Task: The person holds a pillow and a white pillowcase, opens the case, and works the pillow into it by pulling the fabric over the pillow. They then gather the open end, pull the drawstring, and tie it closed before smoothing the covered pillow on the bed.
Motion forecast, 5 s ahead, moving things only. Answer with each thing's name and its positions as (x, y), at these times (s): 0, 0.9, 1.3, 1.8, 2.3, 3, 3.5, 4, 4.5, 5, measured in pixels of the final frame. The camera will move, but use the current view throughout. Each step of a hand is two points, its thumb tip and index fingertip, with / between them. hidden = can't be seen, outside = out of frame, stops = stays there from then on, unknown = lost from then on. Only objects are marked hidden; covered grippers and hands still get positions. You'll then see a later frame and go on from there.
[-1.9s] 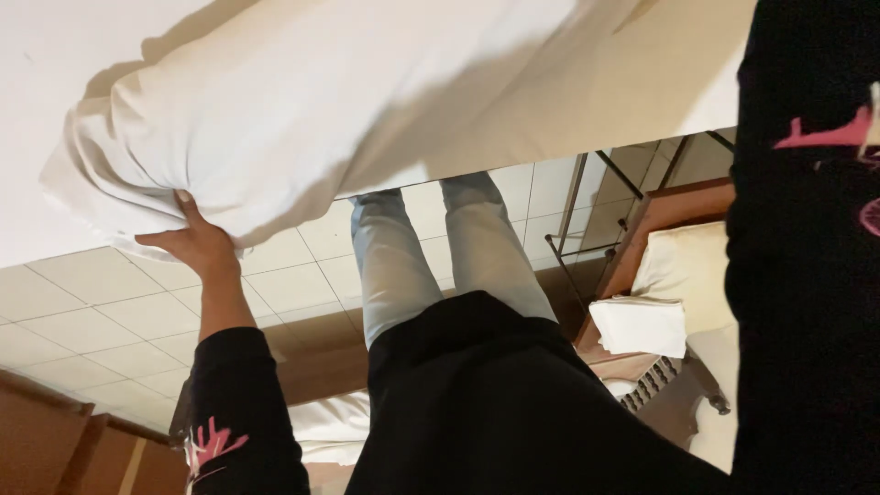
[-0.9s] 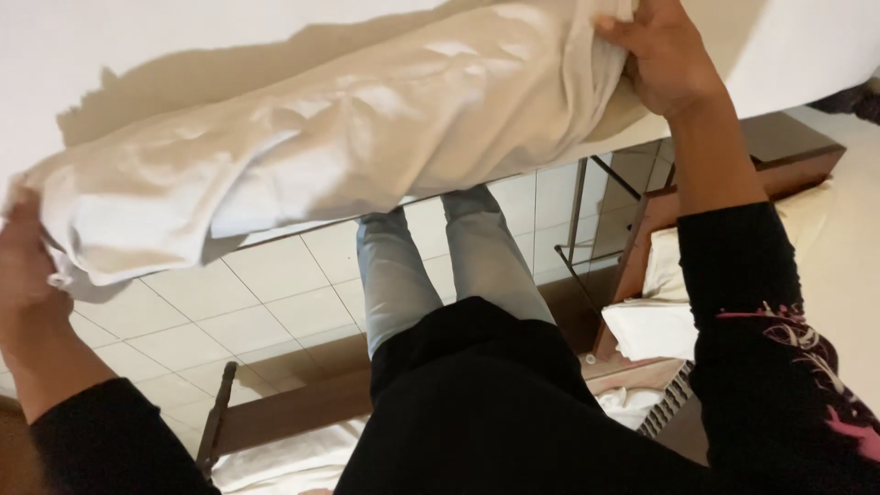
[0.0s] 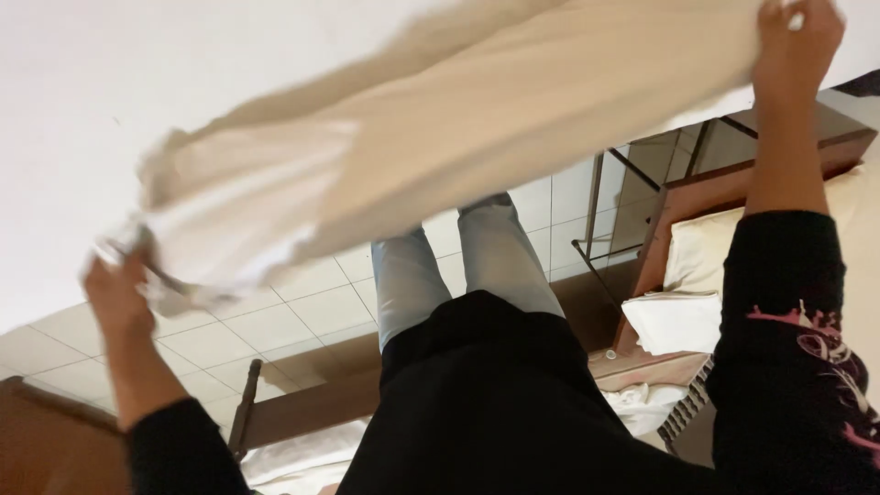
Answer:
bolster pillow in white drawstring case: (454, 144) (455, 216) (390, 117) (419, 116) (413, 126) (385, 154) (420, 162) (518, 112) (532, 101) (662, 99)
left hand: (145, 241)/(140, 238) (236, 285)/(226, 280) (236, 284)/(210, 275) (190, 228)/(166, 241) (192, 232)/(205, 232) (140, 274)/(129, 279) (522, 164)/(508, 149) (673, 129)/(663, 96) (617, 136)/(596, 117) (693, 93)/(678, 36)
right hand: (749, 31)/(762, 47) (691, 54)/(690, 66) (691, 105)/(695, 111) (738, 61)/(738, 90) (722, 37)/(717, 50) (719, 70)/(715, 61) (565, 188)/(572, 154) (680, 34)/outside (695, 37)/(693, 36) outside

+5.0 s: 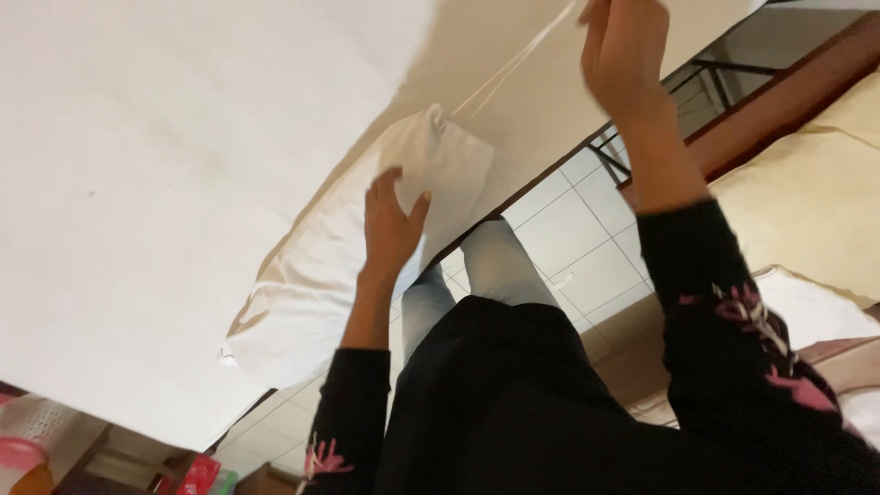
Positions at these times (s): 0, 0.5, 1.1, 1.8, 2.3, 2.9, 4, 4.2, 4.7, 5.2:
bolster pillow in white drawstring case: (351, 241) (285, 460) outside outside outside outside (226, 489) outside (218, 490) (224, 479)
left hand: (428, 197)/(399, 171) (370, 354)/(374, 326) outside outside outside outside (298, 450)/(314, 448) (287, 461)/(302, 462) (289, 451)/(294, 452) (294, 464)/(291, 459)
right hand: (585, 24)/(582, 34) (707, 377)/(700, 293) outside outside outside outside (281, 450)/(294, 446) (280, 459)/(265, 457) (298, 459)/(289, 467) (321, 427)/(317, 426)

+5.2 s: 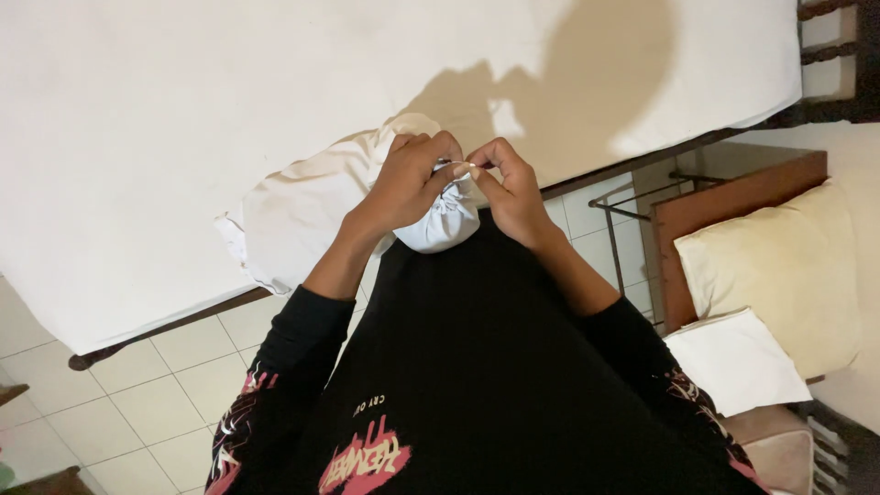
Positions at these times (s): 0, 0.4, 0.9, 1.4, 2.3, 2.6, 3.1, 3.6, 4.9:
bolster pillow in white drawstring case: (346, 186) (348, 186) (350, 190) (348, 188) (347, 186) (349, 184) (352, 183) (372, 186) (377, 190)
left hand: (465, 169)/(455, 170) (460, 163)/(452, 168) (458, 158)/(451, 166) (458, 160)/(453, 167) (473, 188)/(461, 190) (467, 189)/(459, 194) (486, 178)/(472, 182) (510, 187)/(509, 160) (501, 177)/(503, 155)
right hand: (474, 172)/(474, 168) (470, 171)/(476, 165) (463, 177)/(468, 168) (463, 181)/(468, 172) (486, 170)/(492, 167) (518, 152)/(525, 152) (549, 189)/(535, 171) (526, 180)/(506, 138) (540, 180)/(531, 177)

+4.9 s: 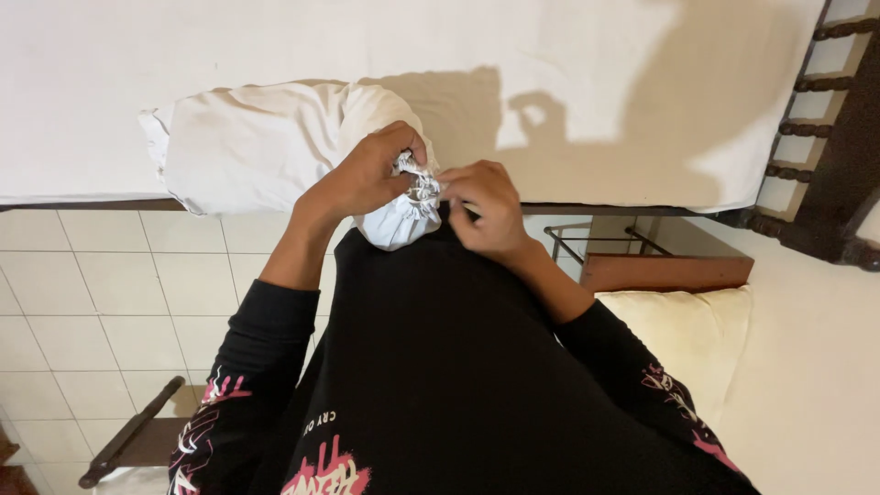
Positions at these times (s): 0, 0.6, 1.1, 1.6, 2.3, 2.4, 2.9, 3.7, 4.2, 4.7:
bolster pillow in white drawstring case: (309, 144) (307, 145) (314, 147) (327, 148) (346, 146) (346, 146) (346, 146) (311, 150) (281, 160) (352, 187)
left hand: (412, 182)/(419, 162) (420, 191)/(416, 162) (445, 171)/(450, 157) (476, 173)/(487, 145) (328, 275)/(317, 281) (322, 293)/(311, 296) (226, 237)/(224, 241) (174, 193)/(170, 187) (87, 253)/(104, 241) (206, 282)/(226, 290)
right hand: (449, 199)/(440, 193) (426, 178)/(439, 161) (461, 206)/(467, 184) (480, 177)/(484, 162) (572, 185)/(568, 189) (551, 203)/(546, 204) (395, 173)/(397, 167) (251, 189)/(256, 173) (159, 262)/(124, 219) (256, 294)/(235, 259)

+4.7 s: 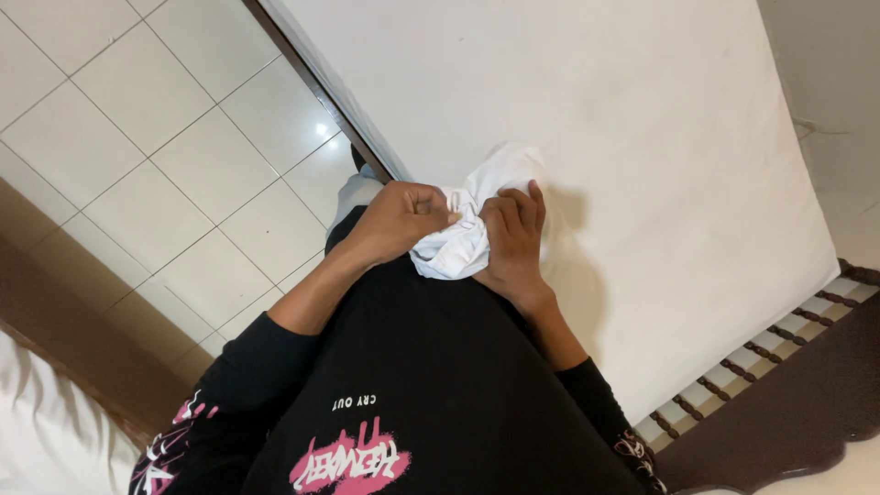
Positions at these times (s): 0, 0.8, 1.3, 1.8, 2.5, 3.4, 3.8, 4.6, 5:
bolster pillow in white drawstring case: (502, 227) (512, 219) (488, 201) (465, 155) (465, 149) (478, 159) (479, 184) (475, 204) (469, 200)
left hand: (456, 210)/(447, 225) (388, 88)/(381, 71) outside outside (395, 3)/(379, 5) (400, 55)/(408, 74) (415, 65)/(421, 99) (430, 111)/(435, 121) (419, 118)/(424, 130)
right hand: (444, 245)/(479, 215) (464, 231)/(495, 151) (454, 155)/(478, 111) (399, 94)/(399, 36) outside outside (443, 86)/(436, 63) (435, 134)/(436, 126) (427, 95)/(428, 77)

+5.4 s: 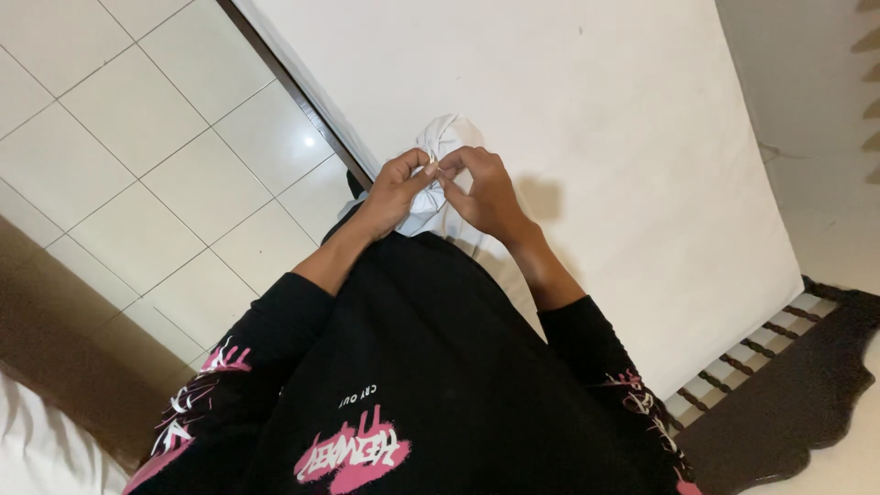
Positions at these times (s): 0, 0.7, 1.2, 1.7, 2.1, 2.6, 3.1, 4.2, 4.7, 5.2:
bolster pillow in white drawstring case: (470, 234) (472, 216) (470, 207) (471, 208) (470, 215) (474, 211) (475, 192) (474, 200) (466, 210) (465, 211)
left hand: (435, 166)/(436, 176) (442, 155)/(437, 160) (440, 144)/(443, 157) (440, 147)/(447, 149) (445, 161)/(442, 173) (411, 164)/(414, 147) (376, 177)/(375, 135) (410, 171)/(395, 152) (385, 163)/(380, 168) (401, 210)/(409, 203)
right hand: (440, 181)/(442, 171) (451, 161)/(452, 155) (450, 154)/(453, 143) (450, 155)/(454, 151) (464, 146)/(471, 145) (452, 157)/(455, 155) (387, 166)/(396, 162) (438, 197)/(435, 181) (425, 217)/(421, 197) (416, 203)/(417, 189)

